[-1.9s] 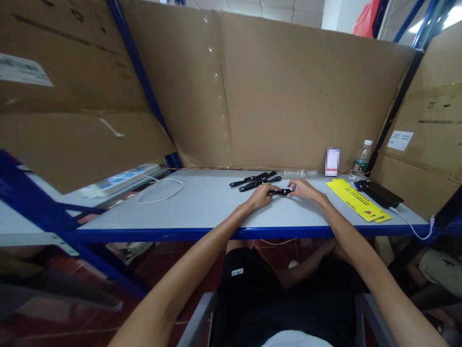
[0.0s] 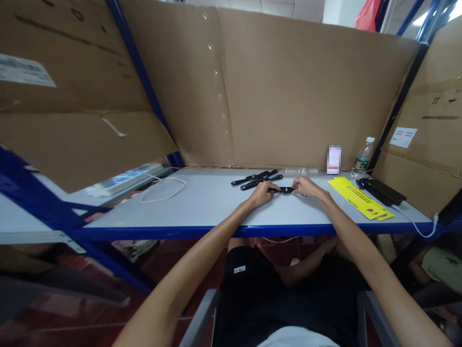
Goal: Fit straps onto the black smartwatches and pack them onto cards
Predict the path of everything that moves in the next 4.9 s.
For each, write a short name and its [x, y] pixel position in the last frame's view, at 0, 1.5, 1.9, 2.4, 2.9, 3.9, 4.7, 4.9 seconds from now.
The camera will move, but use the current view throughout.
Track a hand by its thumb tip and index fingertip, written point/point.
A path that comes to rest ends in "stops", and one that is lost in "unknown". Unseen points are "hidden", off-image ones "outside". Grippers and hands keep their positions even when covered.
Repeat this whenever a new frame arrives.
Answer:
right hand: [293, 193]/[292, 191] [286, 179]/[286, 184] [290, 176]/[288, 181] [291, 176]/[288, 180] [289, 177]/[288, 182] [289, 181]/[288, 183] [294, 191]/[292, 188] [293, 190]/[291, 188]

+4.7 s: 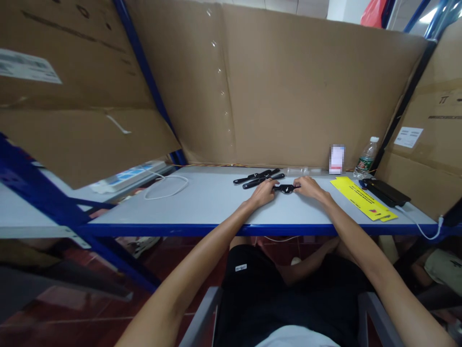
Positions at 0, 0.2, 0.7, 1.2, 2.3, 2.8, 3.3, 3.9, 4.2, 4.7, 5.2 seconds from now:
left hand: [272, 192]/[280, 184] [278, 192]/[279, 188] [280, 188]/[277, 187] [281, 193]/[277, 188] [285, 194]/[278, 191] [279, 192]/[278, 190] [279, 192]/[278, 190] [283, 194]/[277, 191] [288, 196]/[277, 192] stops

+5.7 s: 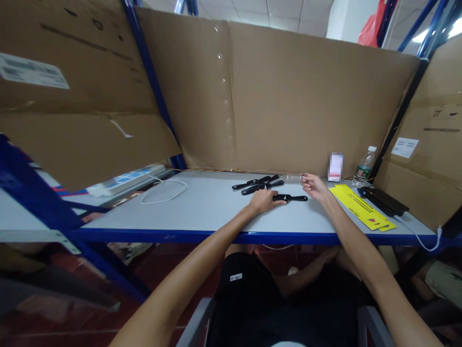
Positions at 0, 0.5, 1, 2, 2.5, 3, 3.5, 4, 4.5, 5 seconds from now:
right hand: [301, 180]/[301, 177] [287, 198]/[286, 196] [285, 197]/[286, 198] [300, 189]/[300, 189] [292, 198]/[292, 193] [293, 199]/[292, 197] [285, 192]/[287, 202] [282, 195]/[282, 198] [283, 196]/[280, 200] [288, 198]/[286, 198]

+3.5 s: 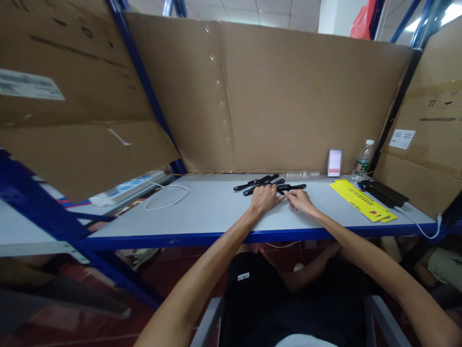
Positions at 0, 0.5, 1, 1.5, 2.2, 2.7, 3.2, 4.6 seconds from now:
right hand: [286, 190]/[288, 200] [283, 193]/[284, 196] [284, 195]/[282, 198] [289, 196]/[288, 196] [295, 193]/[290, 191] [301, 189]/[295, 187] [288, 191]/[285, 200] [301, 190]/[302, 189]

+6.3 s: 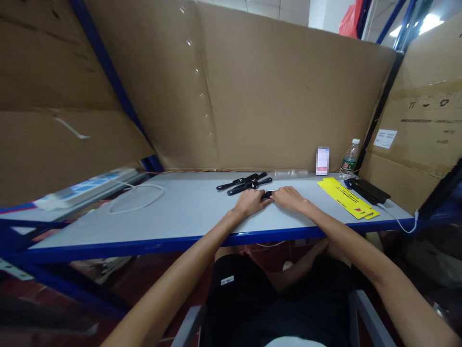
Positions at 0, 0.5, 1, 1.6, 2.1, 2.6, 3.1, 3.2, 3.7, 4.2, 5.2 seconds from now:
black smartwatch: [268, 195] [274, 194] [273, 194] [279, 195] [278, 195] [278, 198] [278, 203] [279, 203] [277, 197] [278, 200] [272, 206]
clear plastic blister tray: [291, 173] [288, 172] [283, 170] [285, 161] [277, 192] [278, 199] [278, 203] [279, 202] [277, 198] [278, 200] [272, 205]
left hand: [271, 200]/[263, 199] [273, 201]/[265, 198] [273, 200]/[265, 198] [265, 199]/[270, 195] [252, 180]/[256, 177] [259, 205]/[263, 197] [258, 207]/[261, 200] [258, 208]/[258, 203] [256, 200]/[258, 196] [255, 207]/[257, 208] [257, 210]/[259, 208]
right hand: [272, 197]/[277, 199] [294, 175]/[292, 174] [291, 175]/[292, 170] [288, 170]/[286, 160] [277, 202]/[274, 192] [294, 204]/[290, 197] [289, 213]/[295, 203] [288, 213]/[295, 202] [296, 198]/[291, 194] [337, 202]/[342, 196] unknown

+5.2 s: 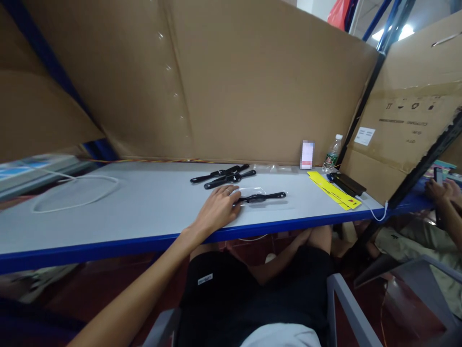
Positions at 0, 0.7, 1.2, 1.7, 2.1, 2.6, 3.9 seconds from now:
yellow and white packaging card: hidden hidden [327, 216] [328, 203] [317, 215] [321, 216] [319, 222]
left hand: [238, 204]/[240, 201] [238, 204]/[239, 203] [225, 205]/[242, 184] [226, 201]/[242, 183] stops

